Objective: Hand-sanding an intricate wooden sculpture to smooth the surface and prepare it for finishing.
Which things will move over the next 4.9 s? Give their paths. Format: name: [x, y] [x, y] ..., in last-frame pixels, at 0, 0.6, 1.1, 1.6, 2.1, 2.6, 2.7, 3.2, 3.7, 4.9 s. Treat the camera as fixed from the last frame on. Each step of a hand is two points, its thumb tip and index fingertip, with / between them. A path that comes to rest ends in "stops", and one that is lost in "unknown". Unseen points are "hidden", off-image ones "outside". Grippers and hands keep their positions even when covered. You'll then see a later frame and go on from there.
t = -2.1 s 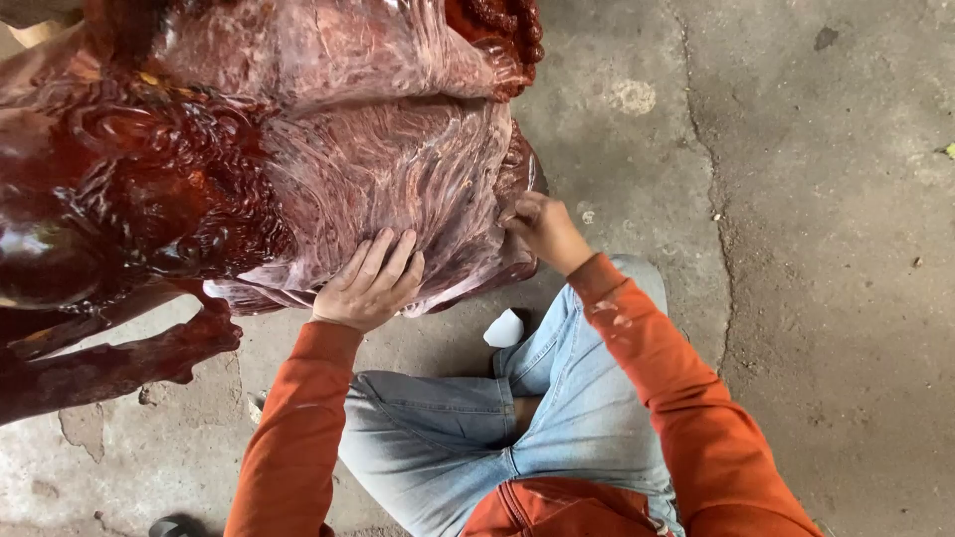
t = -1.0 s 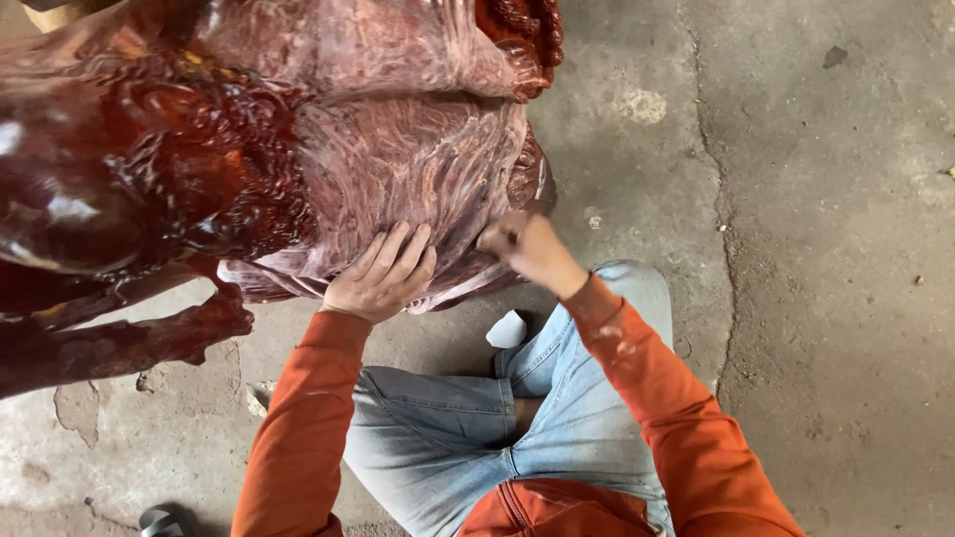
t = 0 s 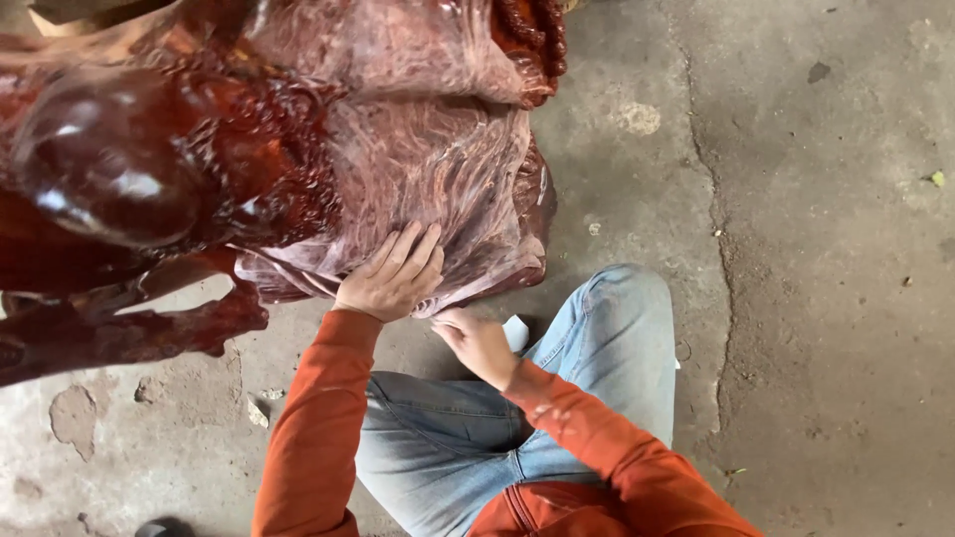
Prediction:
small folded piece of sandpaper: [437, 319] [488, 291] [496, 290] [478, 294] [479, 294] [493, 287] [506, 281] [492, 282] [488, 290] [443, 305]
right hand: [436, 327]/[440, 323] [485, 281]/[487, 282] [496, 282]/[495, 282] [484, 285]/[480, 287] [484, 285]/[480, 290] [492, 277]/[490, 281] [505, 271]/[507, 275] [489, 274]/[491, 282] [491, 283]/[490, 283] [449, 293]/[458, 299]

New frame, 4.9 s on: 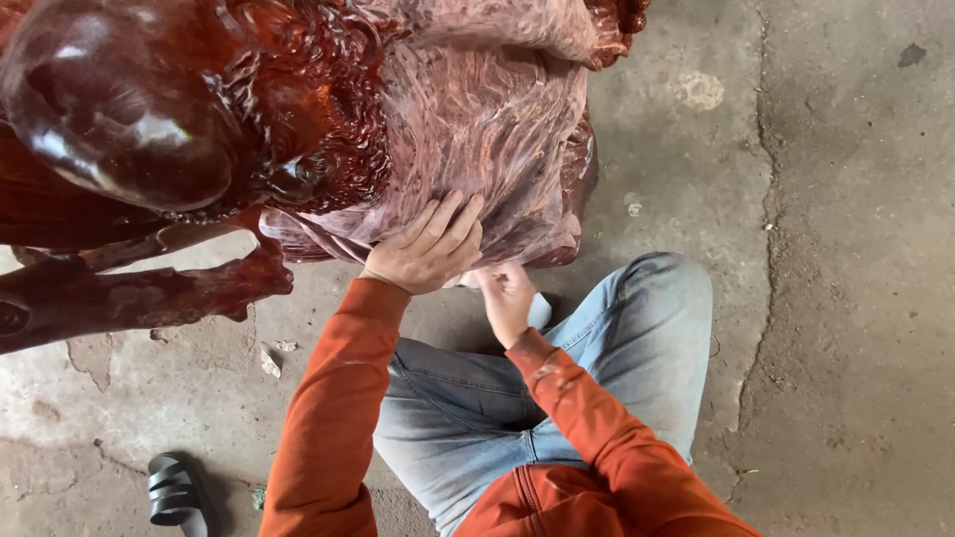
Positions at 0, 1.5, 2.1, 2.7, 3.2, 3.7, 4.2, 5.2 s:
small folded piece of sandpaper: [472, 279] [522, 260] [577, 217] [567, 214] [565, 214] [569, 215] [560, 219] [562, 218]
right hand: [479, 268]/[487, 275] [525, 250]/[522, 257] [575, 216]/[579, 220] [559, 221]/[545, 228] [566, 222]/[559, 223] [576, 215]/[565, 218] [567, 220]/[561, 219] [562, 230]/[556, 226]

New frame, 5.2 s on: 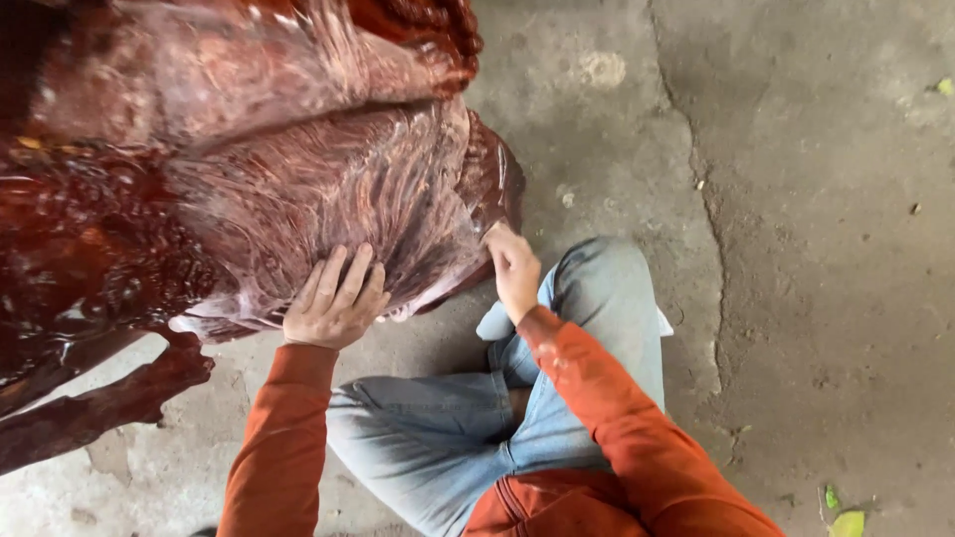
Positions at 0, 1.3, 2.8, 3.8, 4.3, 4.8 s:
small folded piece of sandpaper: [489, 233] [515, 237] [506, 246] [438, 291] [456, 273] [463, 272]
left hand: [389, 297]/[379, 264] [386, 302]/[380, 267] [378, 299]/[377, 261] [357, 314]/[346, 286] [354, 324]/[345, 290] [353, 325]/[341, 294]
right hand: [492, 244]/[485, 242] [518, 239]/[512, 236] [508, 248]/[506, 248] [440, 290]/[427, 291] [454, 281]/[444, 280] [466, 279]/[456, 271]

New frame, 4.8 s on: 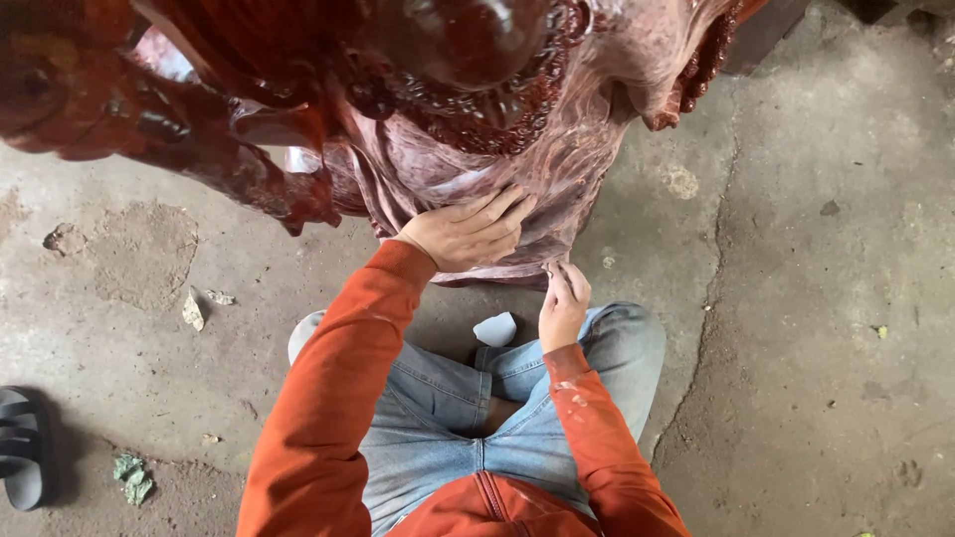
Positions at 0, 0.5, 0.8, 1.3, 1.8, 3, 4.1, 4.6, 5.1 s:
small folded piece of sandpaper: [551, 267] [510, 276] [519, 273] [558, 275] [566, 264] [585, 232] stops
left hand: [511, 244]/[516, 214] [511, 242]/[513, 215] [514, 244]/[516, 215] [519, 246]/[521, 217] [520, 239]/[522, 211] [542, 239]/[549, 213] stops
right hand: [548, 274]/[547, 262] [502, 277]/[509, 276] [513, 277]/[512, 274] [555, 278]/[553, 274] [566, 268]/[567, 268] [584, 243]/[578, 233] [586, 234]/[581, 227] stops

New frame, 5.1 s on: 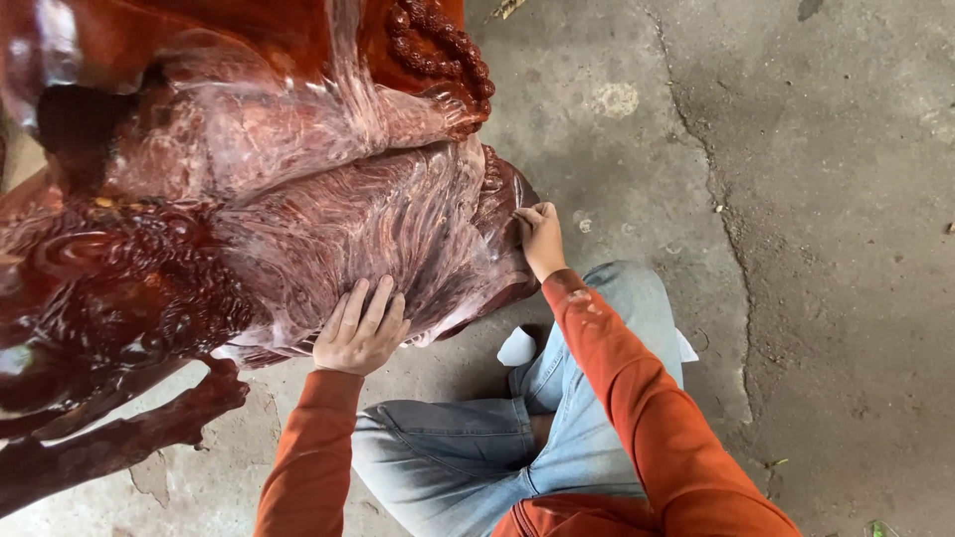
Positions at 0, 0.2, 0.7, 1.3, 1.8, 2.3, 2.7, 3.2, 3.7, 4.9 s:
small folded piece of sandpaper: [519, 215] [531, 214] [504, 229] [511, 221] [513, 235] [516, 229] [519, 224] [508, 221] [523, 221] [509, 240]
right hand: [518, 217]/[514, 214] [530, 217]/[529, 214] [509, 238]/[499, 230] [513, 238]/[504, 221] [514, 255]/[510, 232] [515, 240]/[511, 223] [519, 236]/[516, 219] [516, 246]/[504, 218] [525, 228]/[518, 217] [516, 259]/[506, 238]

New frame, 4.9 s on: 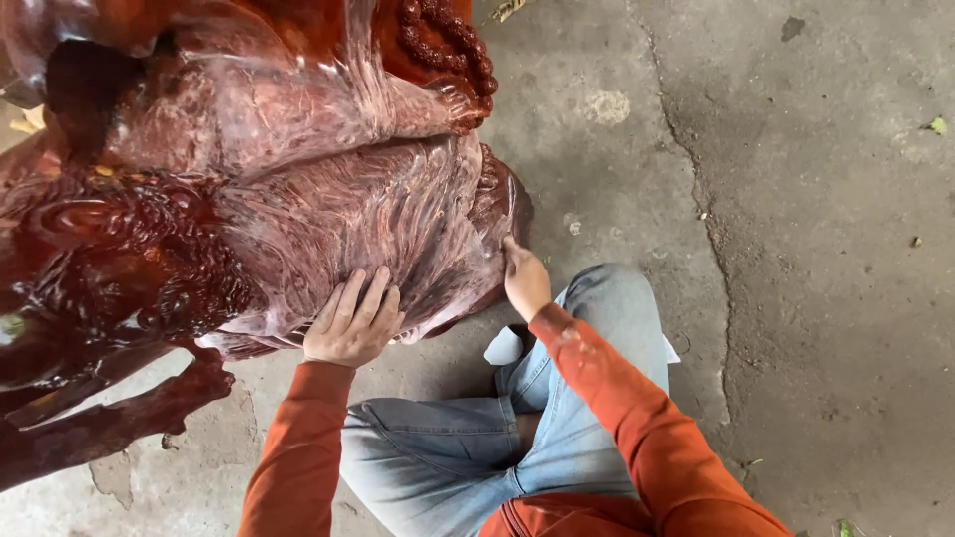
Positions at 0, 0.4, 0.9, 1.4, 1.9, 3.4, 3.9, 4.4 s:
small folded piece of sandpaper: [506, 240] [502, 244] [491, 250] [488, 246] [486, 256] [453, 303] [465, 292] [465, 289]
right hand: [512, 259]/[503, 238] [503, 259]/[499, 238] [494, 272]/[487, 241] [493, 261]/[483, 245] [491, 268]/[486, 264] [457, 303]/[450, 304] [463, 292]/[457, 291] [459, 299]/[453, 299]

